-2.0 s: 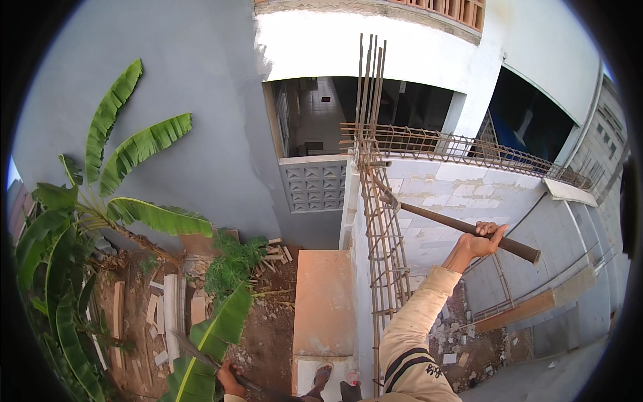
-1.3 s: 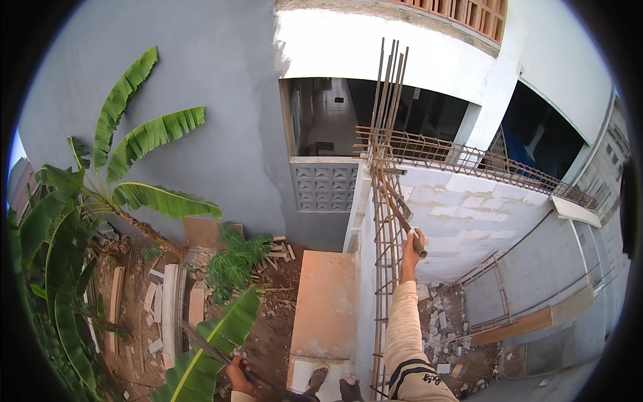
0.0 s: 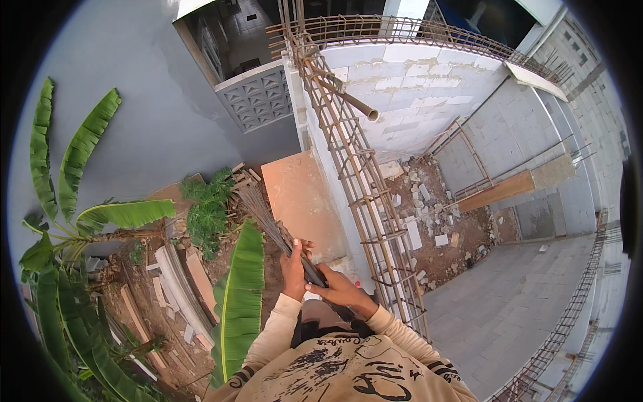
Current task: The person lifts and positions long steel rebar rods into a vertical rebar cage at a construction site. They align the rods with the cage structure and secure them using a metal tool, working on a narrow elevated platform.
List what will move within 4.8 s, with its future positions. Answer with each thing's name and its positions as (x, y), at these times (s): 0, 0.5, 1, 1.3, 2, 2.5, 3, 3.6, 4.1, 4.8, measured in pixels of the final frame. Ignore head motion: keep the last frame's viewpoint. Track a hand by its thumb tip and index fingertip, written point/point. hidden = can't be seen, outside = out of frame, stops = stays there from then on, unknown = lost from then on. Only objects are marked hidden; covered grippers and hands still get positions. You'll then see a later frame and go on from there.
bundle of tie wire: (288, 248) (282, 269) (299, 276) (305, 274) (251, 317) (245, 318) (236, 335) (238, 331) (232, 326) (218, 291)
steel pincers: (313, 273) (302, 273) (340, 267) (360, 263) (423, 244) (341, 167) (350, 124) (379, 131) (351, 129) (349, 136)
rectangular rebar stirrup: hidden (311, 279) (317, 267) (328, 274) (413, 241) (334, 166) (341, 124) (373, 132) (359, 129) (376, 146)
left hand: (296, 239)/(305, 245) (283, 265)/(302, 263) (292, 258)/(311, 269) (299, 257)/(320, 261) (224, 304)/(240, 303) (225, 307)/(239, 307) (216, 328)/(227, 326) (219, 323)/(230, 323) (215, 317)/(227, 317) (204, 287)/(212, 284)
right hand: (306, 289)/(313, 272) (308, 301)/(311, 289) (331, 292)/(333, 279) (343, 291)/(341, 285) (411, 257)/(405, 238) (354, 184)/(354, 169) (353, 137)/(358, 129) (384, 144)/(380, 124) (354, 140)/(361, 135) (355, 151)/(359, 140)

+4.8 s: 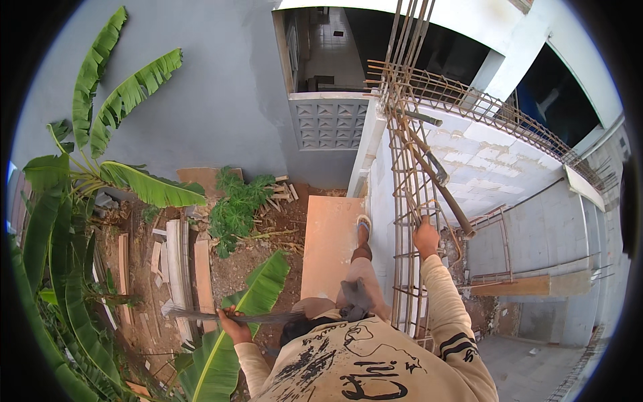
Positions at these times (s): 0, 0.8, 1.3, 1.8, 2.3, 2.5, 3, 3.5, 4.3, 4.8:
bundle of tie wire: (231, 318) (380, 15) (391, 21) (393, 16) (391, 13) (393, 12) (399, 12) (399, 13) (421, 21) (414, 18)
steel pincers: (417, 213) (406, 247) (394, 263) (381, 279) (373, 294) (386, 288) (403, 288) (383, 190) (466, 22) (457, 5)
rectangular rebar stirrup: (438, 233) hidden hidden hidden hidden hidden hidden (379, 187) (446, 37) (436, 24)
left hand: (217, 308)/(226, 309) (388, 7)/(392, 5) (400, 1)/(405, 3) (399, 4)/(405, 9) (395, 3)/(403, 9) (398, 3)/(406, 7) (404, 11)/(412, 17) (405, 15)/(415, 21) (417, 20)/(417, 29) (410, 18)/(418, 24)
right hand: (416, 231)/(424, 220) (399, 262)/(408, 251) (392, 278)/(399, 277) (385, 293)/(385, 293) (371, 306)/(374, 306) (387, 297)/(395, 292) (399, 300)/(408, 293) (364, 188)/(361, 189) (462, 21)/(463, 28) (454, 8)/(456, 11)

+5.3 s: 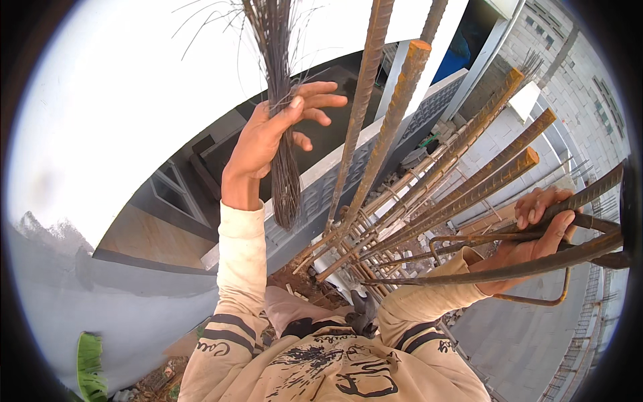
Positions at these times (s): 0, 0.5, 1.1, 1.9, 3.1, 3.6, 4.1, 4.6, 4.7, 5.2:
bundle of tie wire: (280, 106) (369, 104) (374, 110) (376, 83) outside outside outside outside outside outside
steel pincers: (578, 236) (583, 248) (475, 290) hidden hidden hidden hidden hidden hidden hidden
rectangular rebar stirrup: (499, 266) (519, 285) (464, 286) hidden hidden hidden (566, 35) (565, 37) (563, 38) (562, 57)
left hand: (305, 100)/(325, 93) (413, 66)/(428, 84) (397, 61)/(419, 75) (393, 71)/(409, 82) outside outside outside outside outside outside
right hand: (572, 213)/(556, 191) (578, 226)/(573, 206) (467, 292)/(464, 294) unknown

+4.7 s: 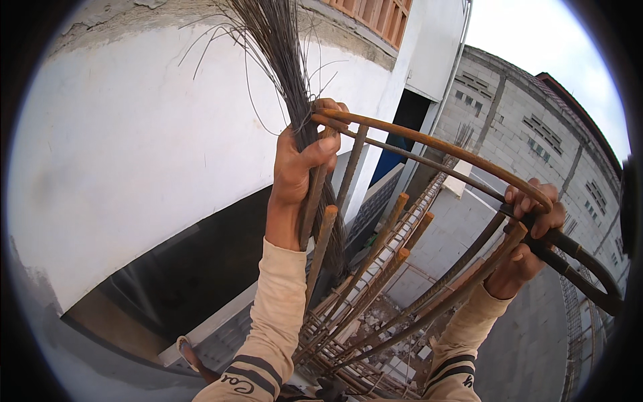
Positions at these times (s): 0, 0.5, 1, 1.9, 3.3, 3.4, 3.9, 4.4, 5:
bundle of tie wire: (305, 133) (302, 138) (296, 154) (289, 179) (276, 244) (272, 259) (271, 284) (276, 306) (282, 308)
steel pincers: (565, 256) (568, 288) (542, 306) (500, 341) (453, 368) (447, 369) (419, 374) (381, 373) (405, 326)
rectangular rebar stirrup: (432, 156) (431, 171) (426, 197) (386, 231) (362, 289) (353, 300) (337, 324) (324, 343) (334, 334)
left hand: (331, 139)/(337, 111) (332, 142)/(334, 116) (313, 170)/(319, 129) (321, 210)/(317, 152) (298, 264)/(296, 240) (296, 280)/(294, 254) (293, 302)/(290, 289) (291, 321)/(293, 308) (294, 322)/(294, 314)
right hand: (511, 274)/(535, 231) (504, 268)/(532, 239) (495, 279)/(497, 250) (461, 317)/(463, 291) (420, 353)/(423, 334) (411, 353)/(410, 338) (381, 355)/(382, 356) (356, 362)/(356, 365) (397, 332)/(404, 333)

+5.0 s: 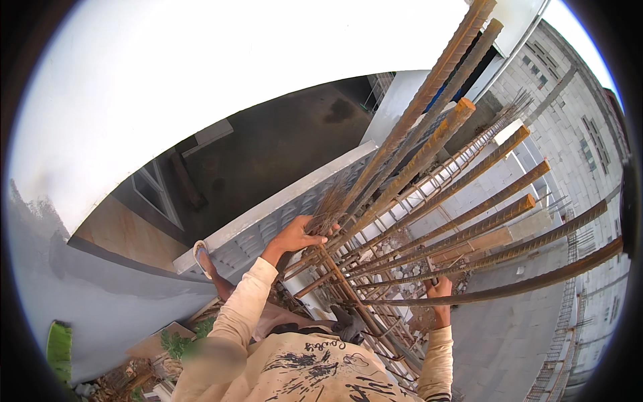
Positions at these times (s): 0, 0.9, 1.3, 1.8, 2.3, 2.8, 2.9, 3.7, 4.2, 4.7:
bundle of tie wire: (316, 223) (318, 227) (318, 227) (315, 230) (314, 231) (317, 231) (316, 231) (316, 233) (313, 236) (310, 239)
steel pincers: (434, 273) (396, 222) (435, 257) (387, 323) (394, 313) (459, 252) (430, 235) (397, 262) (391, 316) (387, 308)
rectangular rebar stirrup: (367, 263) (367, 258) (363, 267) (357, 272) (355, 267) (359, 266) (358, 266) (357, 270) (356, 274) (354, 274)
left hand: (326, 241)/(329, 232) (323, 243)/(330, 235) (320, 244)/(325, 236) (317, 246)/(325, 239) (317, 245)/(325, 239) (316, 245)/(324, 238) (317, 245)/(324, 238) (315, 247)/(322, 241) stops
right hand: (425, 277)/(431, 280) (387, 239)/(388, 233) (427, 277)/(430, 270) (388, 333)/(398, 329) (383, 329)/(392, 322) (433, 256)/(438, 256) (408, 250)/(413, 245) (402, 276)/(404, 263) (385, 331)/(392, 329) (378, 325)/(386, 320)

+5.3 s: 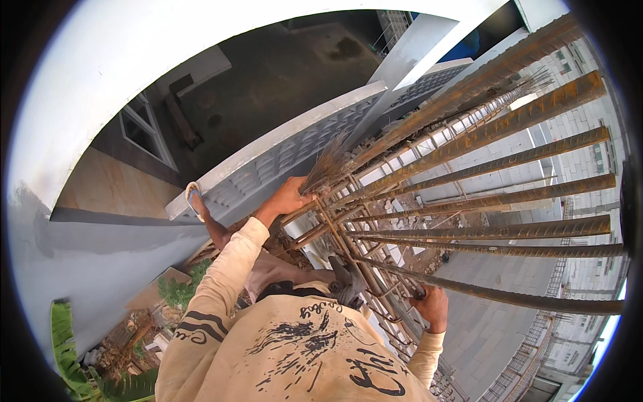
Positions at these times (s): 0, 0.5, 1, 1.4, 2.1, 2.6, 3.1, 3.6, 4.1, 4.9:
bundle of tie wire: (313, 182) (313, 180) (315, 181) (314, 181) (311, 183) (308, 187) (308, 186) (307, 187) (308, 185) (321, 61)
steel pincers: (410, 282) (399, 179) (393, 194) (390, 201) (410, 230) (393, 277) (372, 275) (420, 300) (523, 298) (515, 302)
rectangular rebar stirrup: (360, 227) (359, 225) (358, 223) (356, 224) (352, 228) (352, 229) (351, 230) (351, 229) (347, 223) (347, 223)
left hand: (315, 197)/(320, 184) (314, 196)/(316, 182) (315, 193)/(319, 184) (315, 195)/(320, 185) (313, 197)/(314, 186) (315, 200)/(314, 188) (314, 200)/(313, 188) (313, 200)/(311, 186) (313, 200)/(318, 188) (336, 84)/(344, 84)
right hand: (409, 297)/(418, 283) (402, 199)/(404, 188) (397, 197)/(398, 192) (391, 205)/(394, 199) (404, 240)/(413, 236) (382, 292)/(386, 295) (365, 285)/(376, 283) (406, 298)/(410, 293) (510, 298)/(517, 267) (463, 285)/(500, 248)

